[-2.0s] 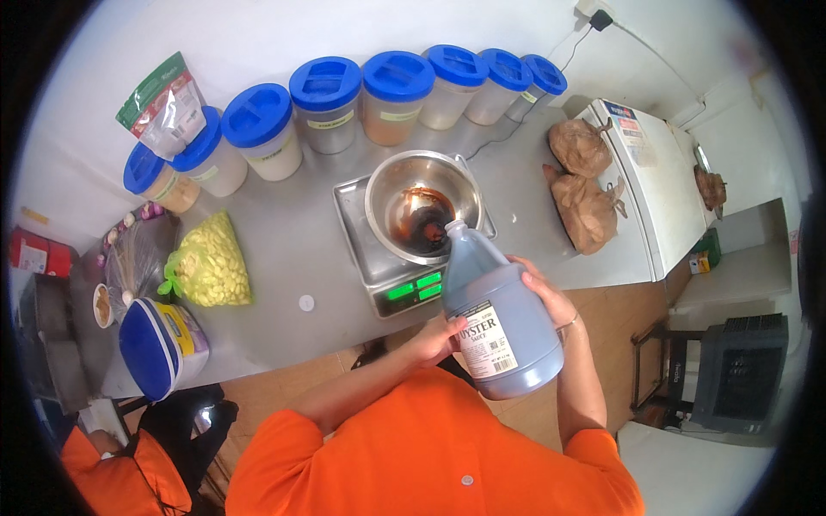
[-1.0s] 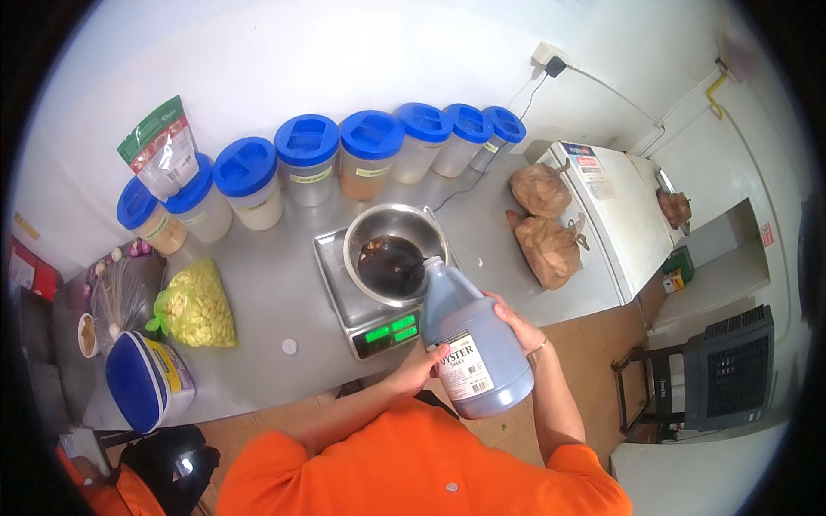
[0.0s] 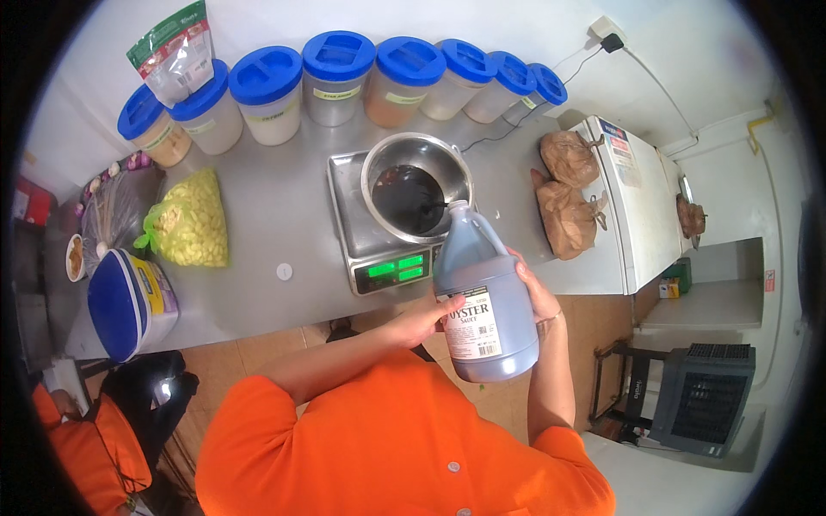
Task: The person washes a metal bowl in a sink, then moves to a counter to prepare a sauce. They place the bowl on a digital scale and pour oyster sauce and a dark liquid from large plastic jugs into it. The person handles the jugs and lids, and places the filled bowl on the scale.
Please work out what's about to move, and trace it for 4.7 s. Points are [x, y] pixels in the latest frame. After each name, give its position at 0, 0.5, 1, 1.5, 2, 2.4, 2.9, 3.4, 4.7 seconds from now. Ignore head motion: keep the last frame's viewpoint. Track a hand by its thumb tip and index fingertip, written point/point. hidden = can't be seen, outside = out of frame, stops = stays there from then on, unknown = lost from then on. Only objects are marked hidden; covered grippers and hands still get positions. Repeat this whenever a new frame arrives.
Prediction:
left hand: [461, 297]/[461, 280] [463, 296]/[456, 274] [463, 296]/[453, 277] [463, 297]/[460, 278] [465, 289]/[463, 272] [467, 284]/[466, 271] [462, 285]/[466, 274] [468, 279]/[467, 272] [463, 285]/[453, 268]
right hand: [519, 262]/[500, 250] [520, 262]/[498, 249] [519, 262]/[497, 251] [512, 256]/[494, 248] [517, 248]/[497, 241] stops

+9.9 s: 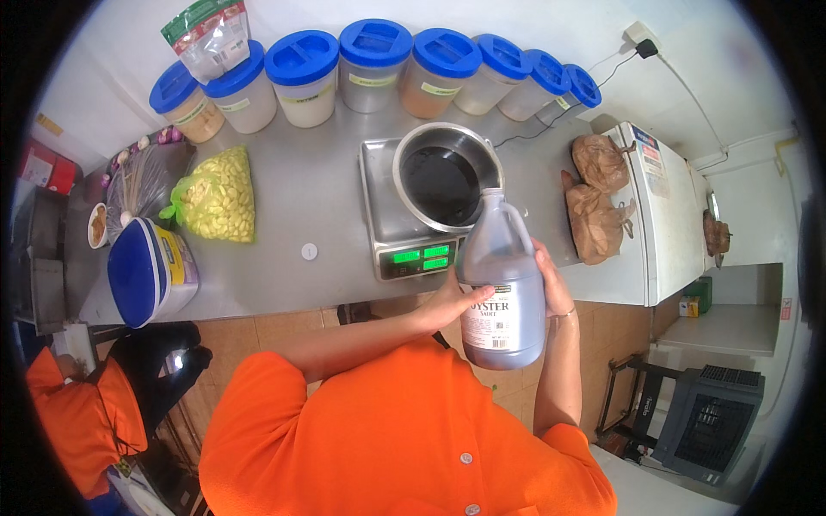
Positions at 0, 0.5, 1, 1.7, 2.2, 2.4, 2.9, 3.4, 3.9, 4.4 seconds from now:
oyster sauce jug: [501, 285] [519, 275] [576, 252] [544, 208] [544, 206] [544, 203] [566, 231] [570, 236] [555, 227] [556, 228]
small white jug cap: [308, 252] [308, 252] [308, 252] [332, 262] [358, 274] [547, 224] [613, 208] hidden hidden hidden
left hand: [491, 289]/[471, 257] [518, 311]/[486, 237] [570, 286]/[543, 229] [312, 254]/[296, 247] [363, 261]/[333, 273] [537, 221]/[525, 212] [609, 211]/[599, 202] [603, 215]/[601, 207] [595, 205]/[592, 197] [593, 205]/[588, 199]
right hand: [538, 250]/[522, 239] [567, 266]/[556, 233] [594, 240]/[592, 257] [569, 201]/[569, 212] [564, 197]/[569, 202] [560, 195]/[563, 199] [571, 212]/[572, 215] [578, 210]/[573, 211] [571, 205]/[564, 207] [575, 209]/[566, 209]

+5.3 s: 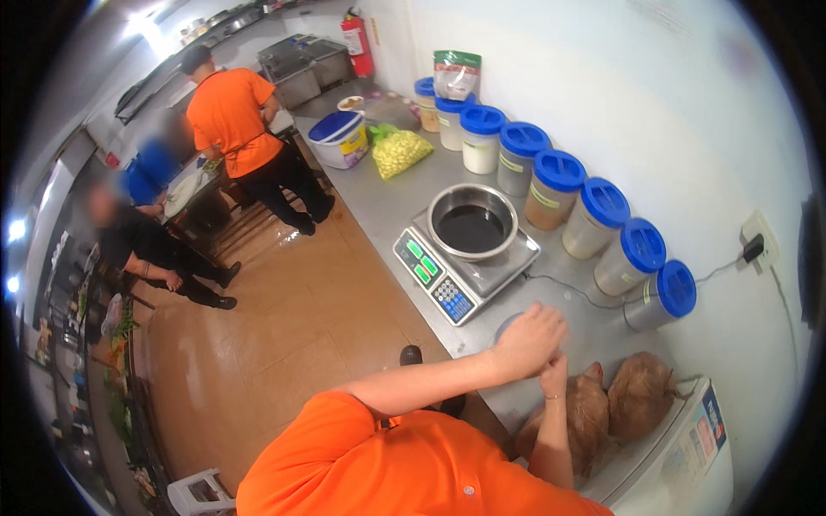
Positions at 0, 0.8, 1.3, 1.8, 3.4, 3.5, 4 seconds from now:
oyster sauce jug: [516, 335] [518, 337] [516, 338] [514, 341] [517, 349] [518, 353] [514, 358]
left hand: [549, 351]/[553, 334] [544, 359]/[554, 344] [543, 351]/[547, 335] [545, 345]/[545, 330] [484, 420]/[489, 414] [467, 390]/[471, 382] [458, 345]/[455, 310]
right hand: [535, 351]/[535, 351] [534, 351]/[533, 357] [534, 351]/[535, 357] [537, 352]/[537, 358] [540, 349]/[539, 360] [541, 351]/[540, 359] [538, 358]/[537, 369]

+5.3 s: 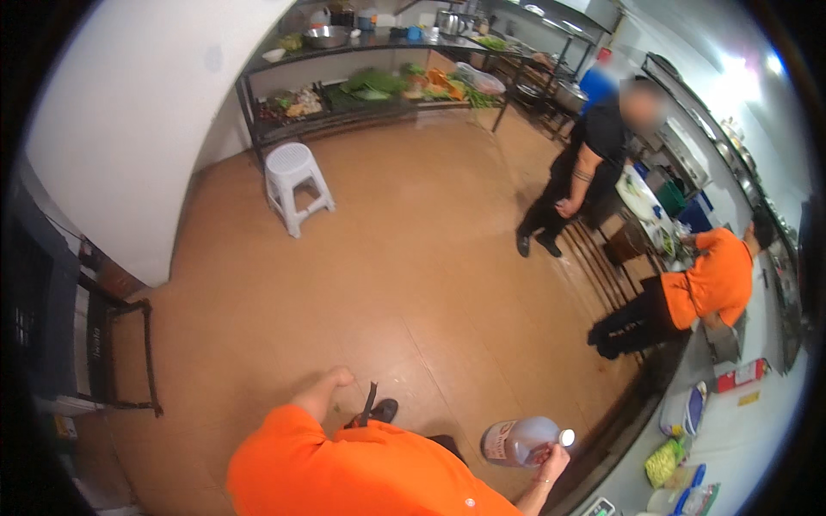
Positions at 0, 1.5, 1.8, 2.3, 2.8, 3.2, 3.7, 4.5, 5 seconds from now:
oyster sauce jug: [523, 442] [390, 25] [372, 25] [376, 20] [380, 16] hidden hidden hidden hidden
small white jug cap: [567, 437] [397, 5] [376, 7] hidden hidden hidden hidden hidden hidden
left hand: [354, 378]/[346, 380] [329, 132]/[325, 134] [337, 124]/[336, 131] [326, 100]/[327, 104] [366, 107]/[367, 112] [333, 83]/[332, 87] [327, 38]/[323, 44] [328, 40]/[320, 47] [344, 48]/[333, 55]
right hand: [551, 443]/[548, 450] [395, 9]/[396, 14] [376, 9]/[377, 14] [365, 10]/[368, 8] [336, 19]/[334, 24] [340, 13]/[342, 10] [341, 13]/[343, 11] [360, 9]/[360, 7] [367, 4]/[362, 0]

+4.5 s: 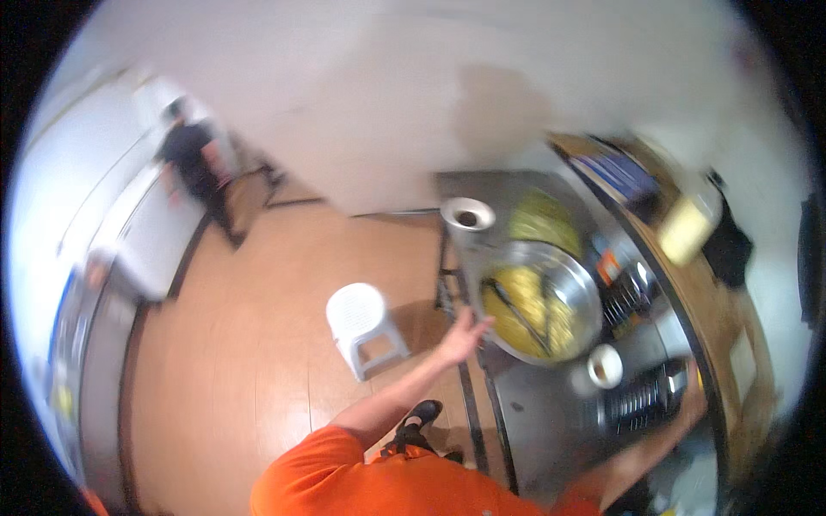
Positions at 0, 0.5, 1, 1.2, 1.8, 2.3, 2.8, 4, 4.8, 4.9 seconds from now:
dark liquid jug with yellow handle: [645, 402] [594, 441] [367, 444] [262, 424] [141, 332] [100, 311] [80, 295] [71, 300] stops
yellow jug cap: hidden [673, 414] [411, 400] [269, 383] [141, 315] [101, 299] [79, 286] hidden [58, 345] [62, 357]
left hand: [487, 321]/[480, 312] [443, 369]/[436, 347] [267, 431]/[270, 421] [225, 440]/[231, 435] [185, 464]/[189, 468] [143, 411]/[146, 414] [89, 343]/[91, 345] [65, 293]/[63, 297] [59, 342]/[57, 348] [62, 354]/[61, 360]
right hand: [697, 363]/[708, 359] [674, 385]/[690, 358] [399, 422]/[400, 390] [257, 396]/[268, 371] [140, 326]/[141, 313] [98, 307]/[100, 299] [78, 294]/[79, 287] [69, 300]/[67, 304] stops

